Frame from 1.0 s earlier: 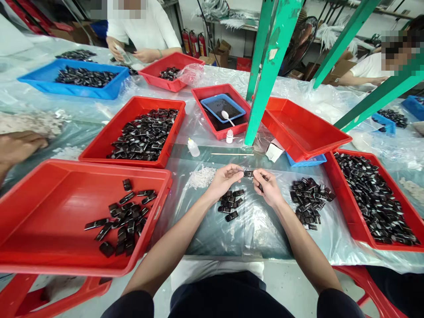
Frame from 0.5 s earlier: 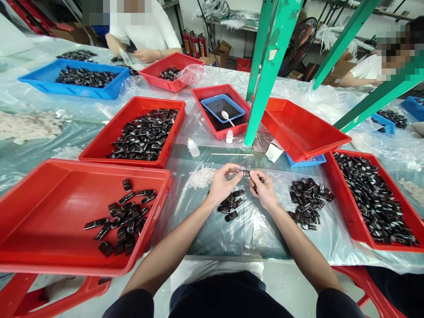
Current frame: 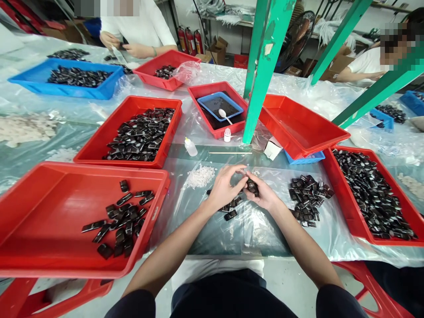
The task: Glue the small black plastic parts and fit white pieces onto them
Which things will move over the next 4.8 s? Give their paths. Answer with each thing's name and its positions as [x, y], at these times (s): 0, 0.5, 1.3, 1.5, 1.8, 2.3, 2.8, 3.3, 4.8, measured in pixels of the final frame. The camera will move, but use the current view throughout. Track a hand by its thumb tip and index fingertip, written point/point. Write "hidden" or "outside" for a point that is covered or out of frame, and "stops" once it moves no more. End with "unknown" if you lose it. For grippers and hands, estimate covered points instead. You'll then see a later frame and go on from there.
small black plastic part: hidden hidden [258, 161] [258, 160] [252, 164] [245, 171] [244, 174] [243, 171] [241, 181]
bunch of black plastic parts: [254, 189] [261, 183] [271, 169] [272, 170] [267, 172] [261, 177] [260, 178] [257, 178] [259, 184]
left hand: [244, 177]/[246, 168] [241, 193]/[237, 193] [247, 178]/[247, 179] [247, 177]/[248, 179] [243, 169]/[245, 169] [242, 169]/[241, 170] [240, 173]/[240, 172] [240, 170]/[239, 168] [244, 181]/[248, 180]
right hand: [246, 169]/[245, 178] [253, 168]/[250, 172] [261, 162]/[261, 167] [261, 162]/[260, 167] [256, 166]/[254, 170] [249, 172]/[247, 176] [247, 175]/[246, 178] [246, 172]/[246, 176] [251, 170]/[252, 177]

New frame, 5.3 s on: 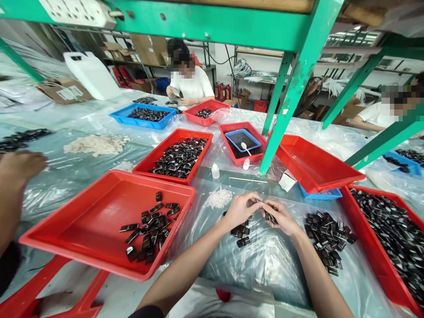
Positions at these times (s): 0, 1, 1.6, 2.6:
small black plastic part: hidden [279, 188] [268, 194] [263, 198]
bunch of black plastic parts: [270, 216] [286, 204] [278, 209] [273, 210]
left hand: [263, 203]/[261, 202] [267, 208]/[267, 209] [262, 194]/[258, 195] [261, 197]/[259, 195]
right hand: [261, 203]/[262, 211] [284, 190]/[281, 195] [273, 195]/[272, 202] [267, 198]/[267, 205]

